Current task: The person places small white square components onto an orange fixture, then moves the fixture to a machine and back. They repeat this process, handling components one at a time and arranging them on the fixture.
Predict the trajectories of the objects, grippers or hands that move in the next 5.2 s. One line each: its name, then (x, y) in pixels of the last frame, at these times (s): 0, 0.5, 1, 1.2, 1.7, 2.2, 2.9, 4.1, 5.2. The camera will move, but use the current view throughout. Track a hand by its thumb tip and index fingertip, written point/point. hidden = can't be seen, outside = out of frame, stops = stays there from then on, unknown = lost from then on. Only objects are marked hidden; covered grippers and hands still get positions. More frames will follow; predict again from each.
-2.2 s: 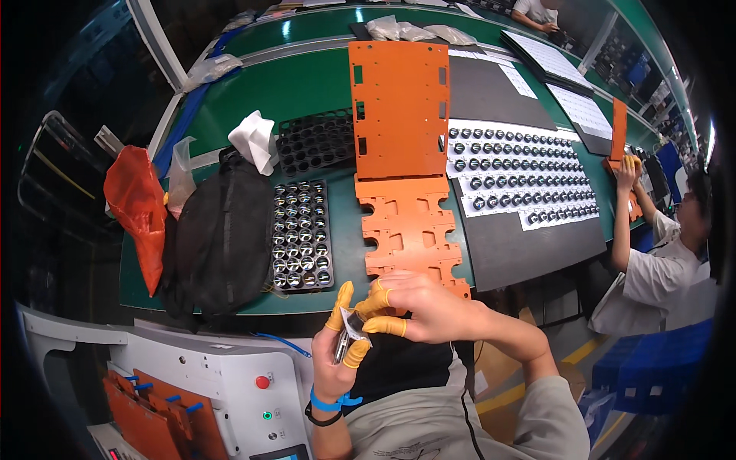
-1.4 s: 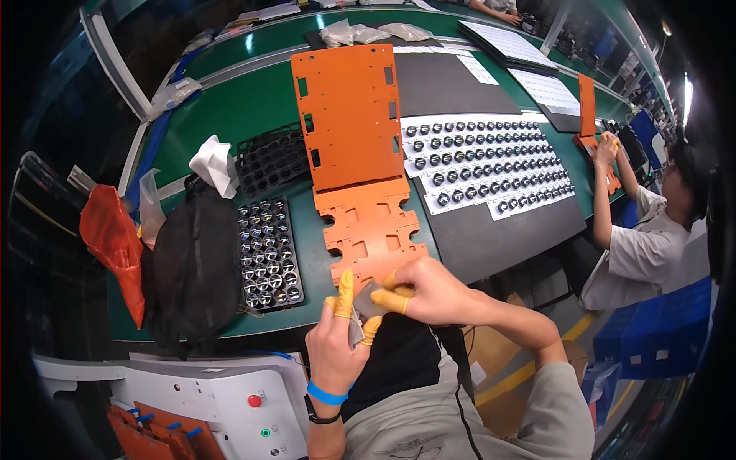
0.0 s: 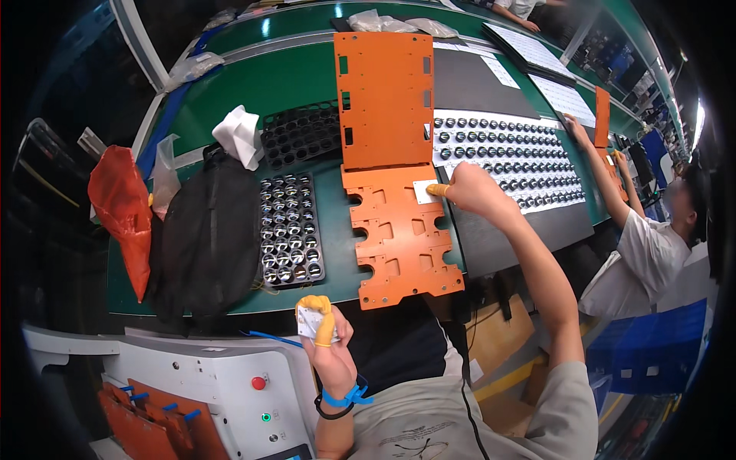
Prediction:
white square circuit board: (309, 322) (326, 321) (325, 316) (325, 312) (330, 301) (344, 308) (405, 281) (437, 225) (437, 224)
stack of white circuit boards: (312, 327) (325, 331) (324, 327) (324, 325) (320, 315) (329, 324) (394, 301) (348, 304) (307, 335)
left hand: (322, 317)/(324, 303) (324, 323)/(330, 294) (314, 322)/(327, 292) (304, 309)/(326, 286) (306, 308)/(319, 280) (367, 320)/(328, 288) (403, 290)/(401, 257) (370, 284)/(367, 285) (295, 331)/(306, 297)
right hand: (431, 186)/(459, 198) (314, 257)/(325, 248) (305, 259)/(313, 251) (305, 254)/(316, 242) (357, 307)/(347, 287) (363, 315)/(353, 295) (404, 282)/(417, 283) (439, 219)/(460, 239) (300, 246)/(314, 231)

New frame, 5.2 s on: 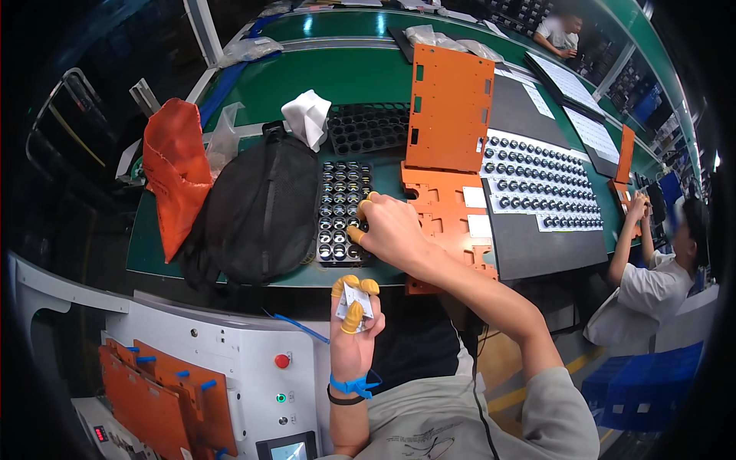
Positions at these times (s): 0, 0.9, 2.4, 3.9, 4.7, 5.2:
white square circuit board: (355, 302) (403, 298) (462, 276) (481, 259) stops
stack of white circuit boards: (354, 312) (388, 307) (444, 285) (369, 293) (353, 305) (366, 306)
left hand: (346, 304)/(357, 276) (420, 317)/(387, 273) (453, 284)/(462, 252) (389, 292)/(370, 262) (389, 306)/(350, 268) (381, 315)/(361, 273)
right hand: (352, 229)/(366, 218) (416, 305)/(408, 281) (461, 275)/(465, 282) (489, 255)/(502, 260) (352, 218)/(365, 210) (406, 294)/(392, 274)

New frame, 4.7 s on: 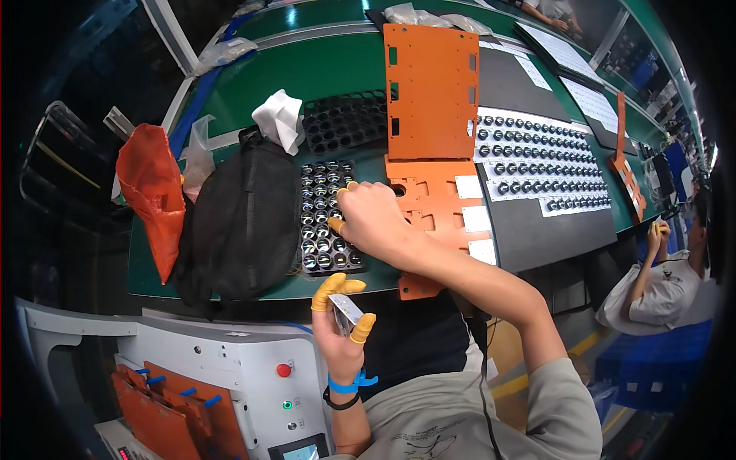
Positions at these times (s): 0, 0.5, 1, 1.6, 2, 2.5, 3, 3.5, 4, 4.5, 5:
white square circuit board: (347, 309) (363, 311) (404, 302) (404, 295) (401, 293) (406, 267) (430, 264) (400, 263) (410, 262) stops
stack of white circuit boards: (343, 317) (355, 319) (391, 314) (388, 308) (387, 305) (396, 289) (394, 285) (365, 285) (383, 282) (387, 289) (366, 346)
small black lens: hidden (380, 301) (410, 292) (412, 287) (409, 289) (410, 264) (425, 257) hidden hidden hidden hidden
left hand: (379, 318)/(338, 278) (369, 330)/(350, 282) (415, 321)/(388, 270) (416, 310)/(391, 268) (413, 305)/(394, 269) (425, 272)/(400, 251) (407, 261)/(408, 247) (391, 263)/(379, 264) (400, 267)/(386, 271) (404, 275)/(389, 269) (388, 352)/(388, 320)
right hand: (339, 221)/(352, 211) (393, 309)/(377, 287) (423, 303)/(410, 277) (424, 300)/(417, 273) (419, 300)/(413, 276) (415, 291)/(418, 256) (423, 268)/(430, 232) (424, 277)/(418, 247) (432, 278)/(427, 258) (423, 279)/(419, 258) (356, 223)/(361, 206)

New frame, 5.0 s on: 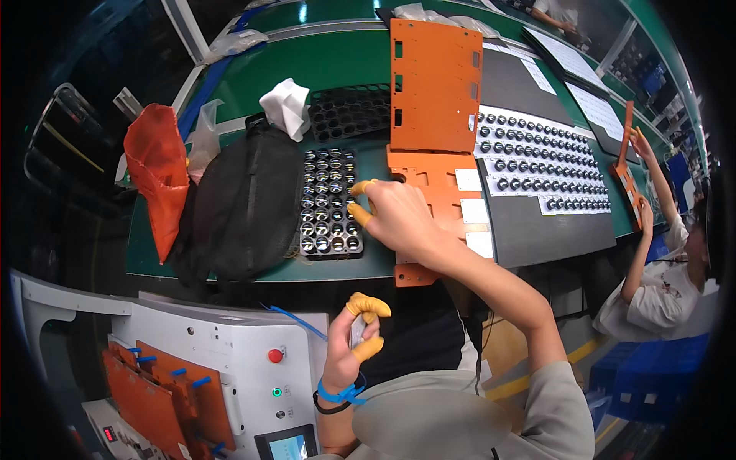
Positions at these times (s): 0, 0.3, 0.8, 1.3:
white square circuit board: hidden (353, 332) (358, 302) (379, 292)
stack of white circuit boards: (358, 331) (347, 336) (355, 327) (383, 316)
small black lens: hidden hidden (346, 204) (389, 288)
left hand: (380, 339)/(381, 307) (363, 354)/(364, 299) (332, 302)/(372, 275) (371, 304)/(367, 264)
right hand: (353, 209)/(359, 194) (335, 195)/(350, 184) (342, 215)/(357, 205) (403, 295)/(390, 276)

